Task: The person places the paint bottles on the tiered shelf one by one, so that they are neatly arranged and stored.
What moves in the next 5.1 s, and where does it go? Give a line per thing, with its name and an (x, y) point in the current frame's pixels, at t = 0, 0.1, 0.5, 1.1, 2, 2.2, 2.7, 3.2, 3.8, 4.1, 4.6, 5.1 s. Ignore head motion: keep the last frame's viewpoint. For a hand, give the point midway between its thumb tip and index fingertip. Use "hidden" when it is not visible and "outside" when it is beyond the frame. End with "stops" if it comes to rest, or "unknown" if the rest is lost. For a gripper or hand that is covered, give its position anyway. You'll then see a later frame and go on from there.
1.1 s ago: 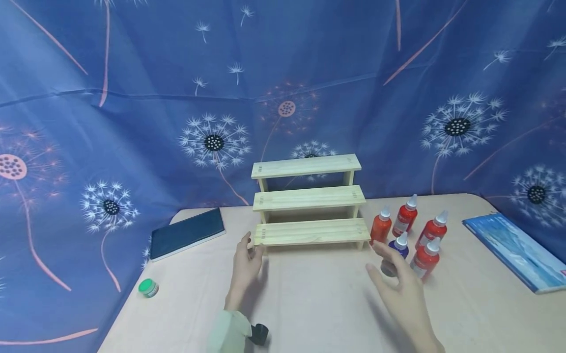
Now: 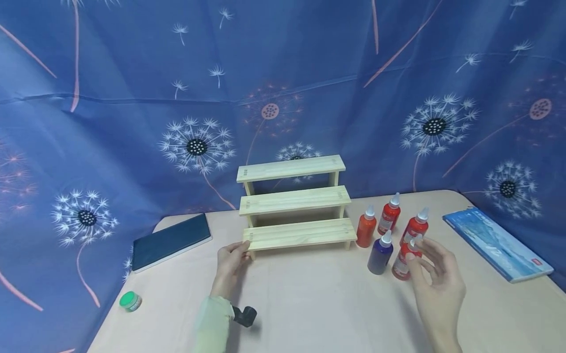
red paint bottle: (407, 260) (407, 260) (407, 260) (408, 257) (411, 265) (410, 265) (399, 271) (366, 269) (344, 245) (335, 226) (331, 201) (320, 184)
right hand: (425, 247) (432, 247) (435, 249) (424, 254) (418, 262) (418, 263) (404, 266) (372, 266) (350, 239) (342, 222) (336, 196) (324, 179)

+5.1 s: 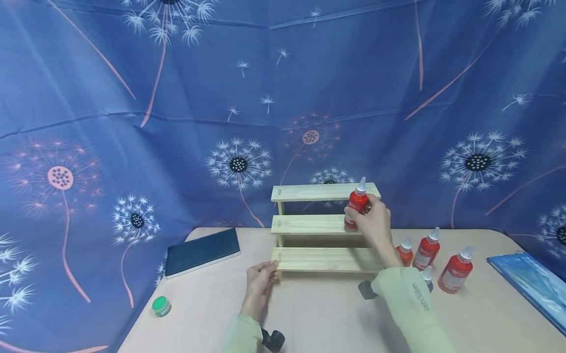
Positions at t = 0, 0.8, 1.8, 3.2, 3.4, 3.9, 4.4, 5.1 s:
right hand: (359, 202) (357, 202) (368, 216) (397, 281) (405, 290) (427, 304) (440, 300) (427, 289)

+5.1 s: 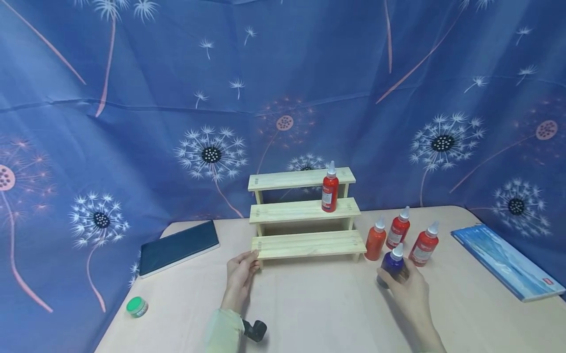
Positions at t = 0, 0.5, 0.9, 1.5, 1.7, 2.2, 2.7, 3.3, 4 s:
dark blue paint bottle: (391, 268) (384, 264) (367, 254) (344, 242) (338, 236) (323, 223) (313, 211) (302, 202) (296, 195)
right hand: (398, 266) (388, 264) (371, 252) (347, 238) (341, 232) (325, 218) (317, 206) (305, 199) (297, 194)

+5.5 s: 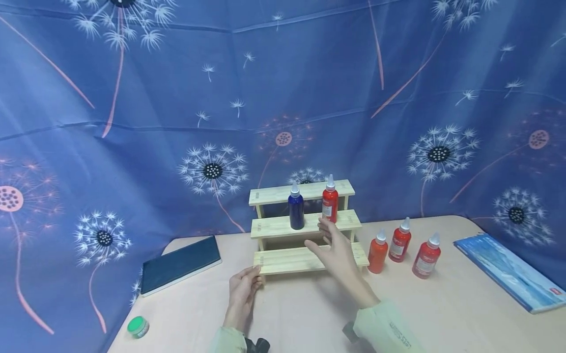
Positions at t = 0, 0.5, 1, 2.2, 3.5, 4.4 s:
red paint bottle: (427, 258) (427, 258) (427, 258) (427, 258) (426, 261) (396, 263)
right hand: (318, 231) (352, 250) (382, 258) (448, 267) (433, 255) (396, 258)

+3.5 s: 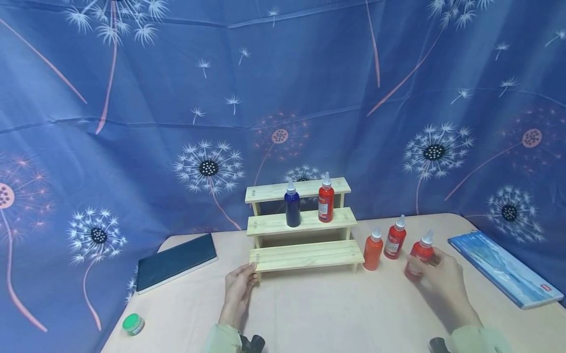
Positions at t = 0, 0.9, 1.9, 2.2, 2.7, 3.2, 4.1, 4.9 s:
red paint bottle: (420, 258) (390, 260) (352, 244) (346, 240) (341, 236) stops
right hand: (427, 252) (390, 255) (351, 242) (347, 235) (342, 233) (343, 233) (367, 249) (413, 248)

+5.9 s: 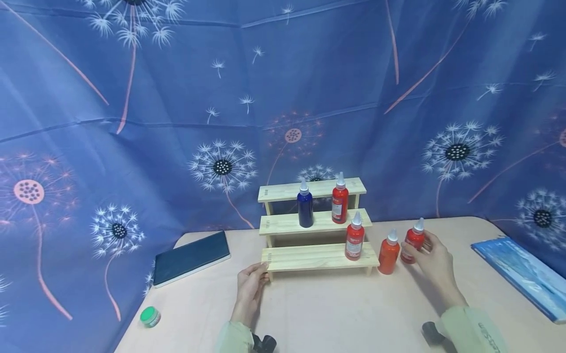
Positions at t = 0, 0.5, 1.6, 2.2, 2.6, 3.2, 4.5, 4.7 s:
red paint bottle: (413, 242) (414, 245) (402, 272) (364, 266) (339, 255) (323, 244) stops
right hand: (424, 238) (422, 241) (406, 267) (365, 264) (342, 252) (326, 240) (329, 240) (331, 242)

